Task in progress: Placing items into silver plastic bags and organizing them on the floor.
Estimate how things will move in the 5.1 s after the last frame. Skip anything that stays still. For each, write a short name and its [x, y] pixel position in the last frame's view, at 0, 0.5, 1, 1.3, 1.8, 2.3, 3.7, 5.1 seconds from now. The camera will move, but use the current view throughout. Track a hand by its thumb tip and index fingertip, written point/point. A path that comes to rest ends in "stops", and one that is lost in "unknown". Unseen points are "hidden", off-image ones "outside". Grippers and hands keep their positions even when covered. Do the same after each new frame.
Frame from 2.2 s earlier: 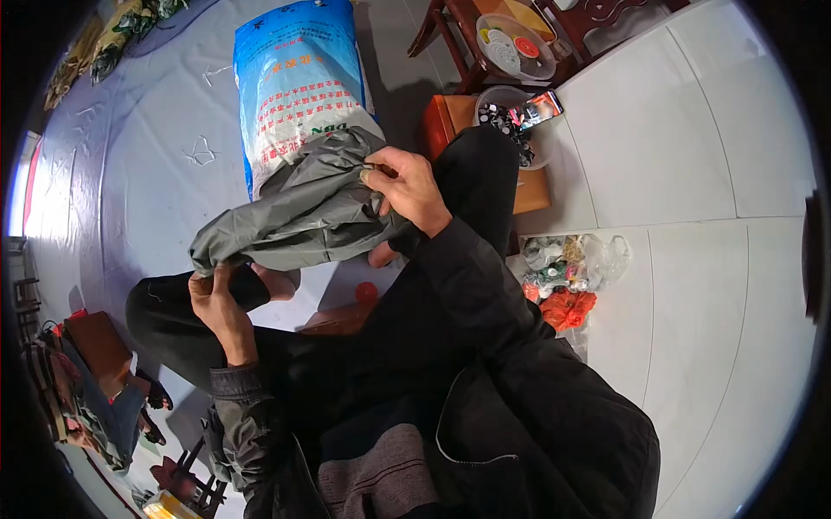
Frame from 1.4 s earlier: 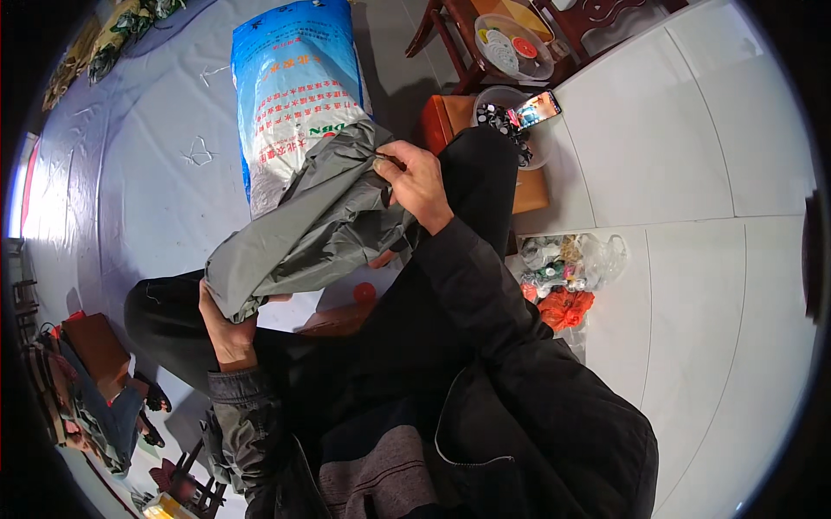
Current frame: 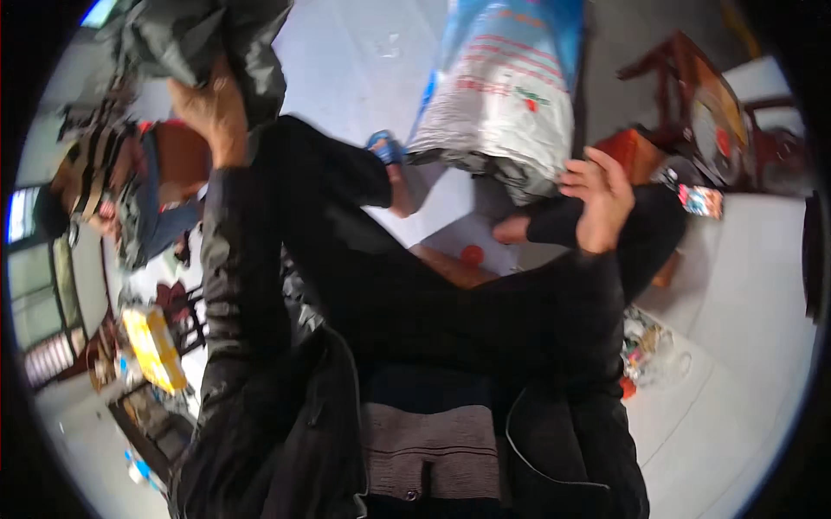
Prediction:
gray fabric cover: [208, 39] [281, 190] [243, 187] [245, 203] stops
gray fabric cover: hidden hidden hidden hidden hidden [474, 175] [449, 209] [439, 208]
left hand: [227, 44]/[204, 43] [305, 209]/[292, 209] [231, 203]/[208, 197] [218, 128]/[209, 118] [431, 194]/[439, 193] [431, 184]/[442, 187] [446, 196]/[457, 189] [415, 178]/[430, 168]
right hand: [590, 162]/[588, 150] [550, 155]/[547, 145] [546, 166]/[543, 161] [530, 170]/[530, 170] [510, 189]/[517, 184] [474, 147]/[484, 148] [489, 203]/[483, 187] [429, 279]/[427, 275]

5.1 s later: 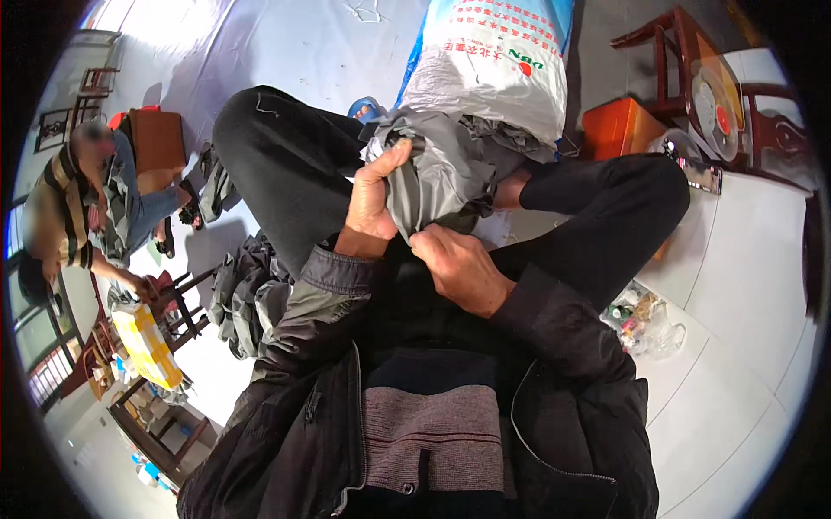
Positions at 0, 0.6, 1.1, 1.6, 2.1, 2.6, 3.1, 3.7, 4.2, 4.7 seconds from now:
gray fabric cover: [431, 175] [434, 178] [461, 189] [477, 185] [455, 160] [453, 173] [457, 171] [438, 161] [443, 173] [452, 173]
left hand: [405, 144]/[420, 133] [435, 178]/[442, 143] [462, 208]/[471, 175] [470, 223]/[473, 199] [425, 153]/[441, 149] [407, 138]/[419, 132] [446, 177]/[438, 137] [451, 183]/[447, 148] [452, 179]/[449, 152] [456, 172]/[459, 157]
right hand: [424, 251]/[421, 247] [486, 181]/[487, 162] [487, 156]/[492, 155] [495, 112]/[499, 109] [484, 98]/[483, 86] [484, 132]/[484, 136] [483, 128]/[487, 138] [453, 137]/[468, 135] [469, 132]/[489, 142] [481, 132]/[507, 143]

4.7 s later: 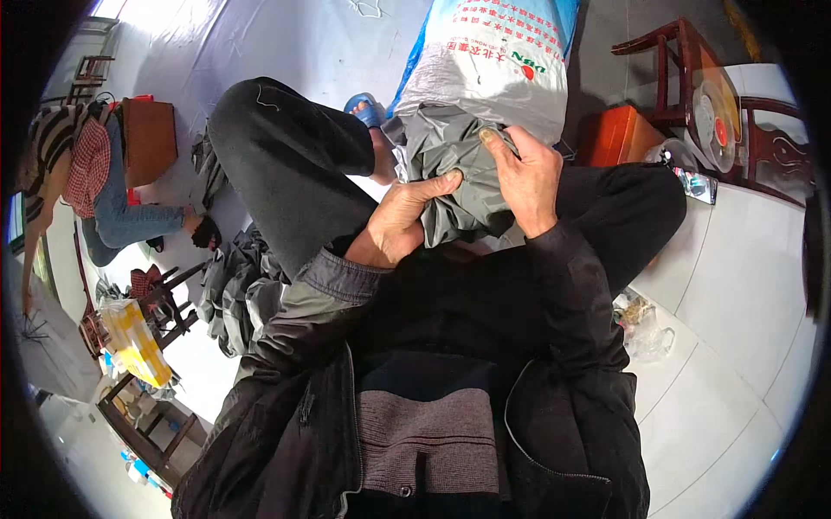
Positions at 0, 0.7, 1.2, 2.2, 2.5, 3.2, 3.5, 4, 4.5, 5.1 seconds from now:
gray fabric cover: [454, 175] [454, 172] [434, 172] [437, 172] [441, 174] [443, 174] [447, 175] [445, 172] [443, 172] [438, 172]
right hand: [486, 135]/[511, 148] [482, 133]/[501, 151] [453, 134]/[470, 147] [675, 188]/[673, 186] [650, 187]/[653, 186] [650, 190]/[650, 193] [648, 196]/[650, 199] [648, 198]/[651, 200] [663, 199]/[661, 199] [682, 192]/[683, 189]

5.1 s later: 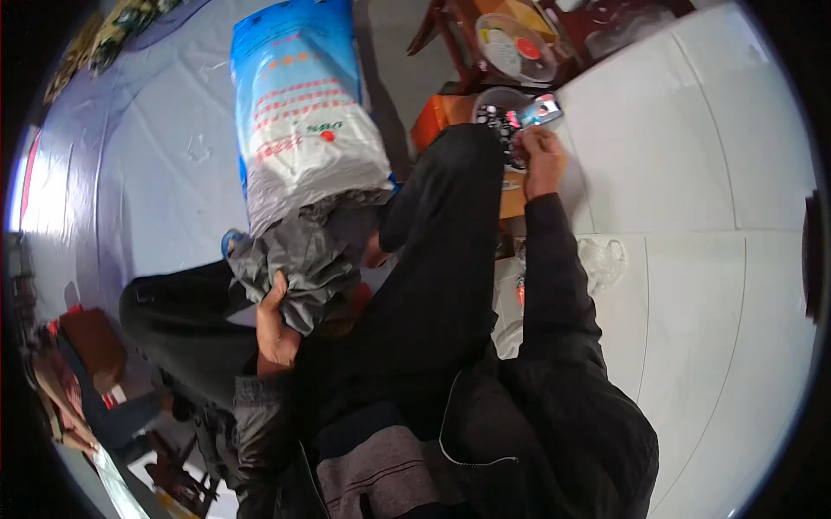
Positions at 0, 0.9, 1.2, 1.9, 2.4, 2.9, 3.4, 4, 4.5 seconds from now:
gray fabric cover: [295, 270] [290, 261] [278, 266] [283, 267] [286, 267] [290, 267] [291, 267] stops
small black plastic cap: [518, 138] [315, 279] [301, 278] [313, 282] [317, 283] [319, 279] hidden hidden hidden
left hand: [282, 272]/[297, 257] [297, 269]/[302, 251] [294, 275]/[294, 253] [303, 279]/[287, 255] [308, 280]/[291, 255] [308, 280]/[294, 255] [309, 280]/[297, 258] [332, 296]/[323, 268] [332, 291]/[322, 267]
right hand: [528, 131]/[527, 127] [321, 281]/[327, 273] [311, 277]/[321, 271] [318, 279]/[329, 271] [323, 280]/[331, 269] [326, 275]/[333, 260] [324, 275]/[329, 252] [336, 282]/[353, 269] [336, 284]/[348, 281]

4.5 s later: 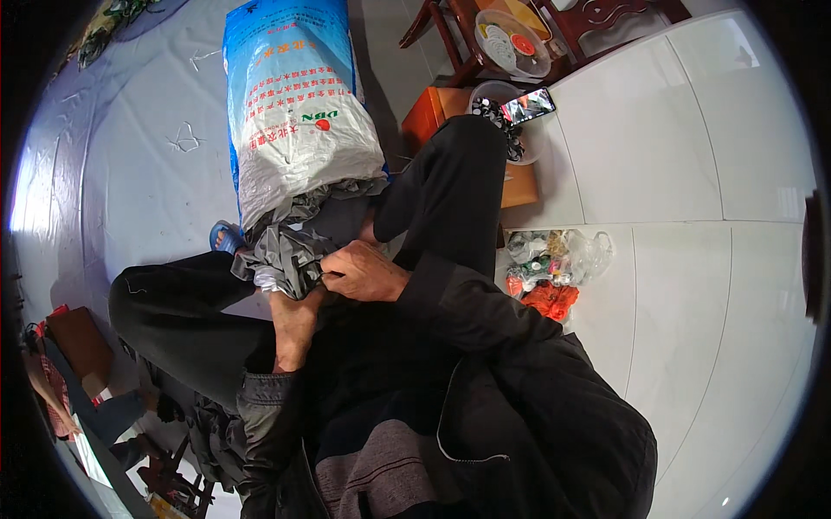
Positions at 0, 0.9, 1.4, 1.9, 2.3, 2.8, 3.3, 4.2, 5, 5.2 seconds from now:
right hand: [327, 279]/[339, 276] [321, 271]/[333, 269] [325, 264]/[328, 254] [315, 261]/[321, 250] [312, 265]/[320, 258] [310, 267]/[315, 260] [316, 260]/[320, 249] [319, 254]/[322, 242] [313, 263]/[321, 254] [314, 258]/[321, 249]

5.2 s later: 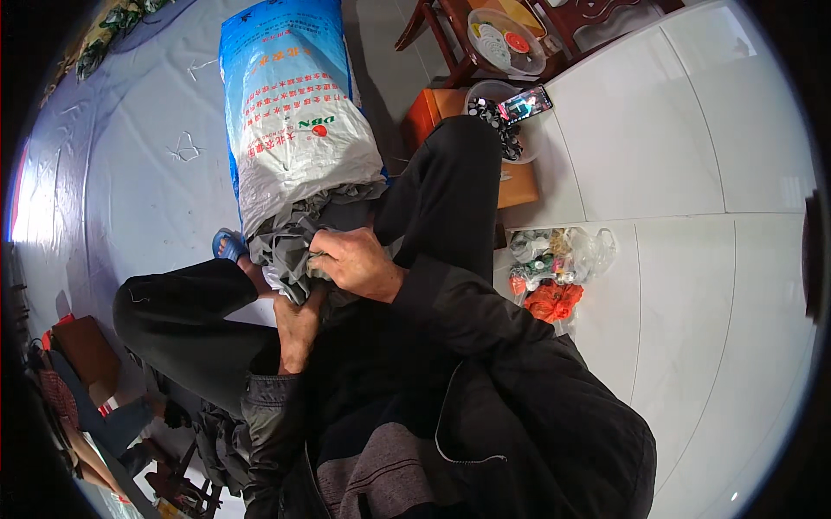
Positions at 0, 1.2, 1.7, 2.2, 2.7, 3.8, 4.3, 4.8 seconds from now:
gray fabric cover: [291, 263] [305, 291] stops
left hand: [322, 286]/[315, 272] [294, 307]/[301, 267] [294, 294]/[285, 268] [288, 290]/[276, 271] [290, 298]/[281, 280] [293, 301]/[288, 279] [296, 294]/[287, 278] [298, 296]/[290, 276]
right hand: [313, 263]/[320, 254] [307, 289]/[295, 276] [305, 288]/[306, 281] [303, 286]/[315, 283] [306, 284]/[303, 272] [311, 281]/[299, 266] stops

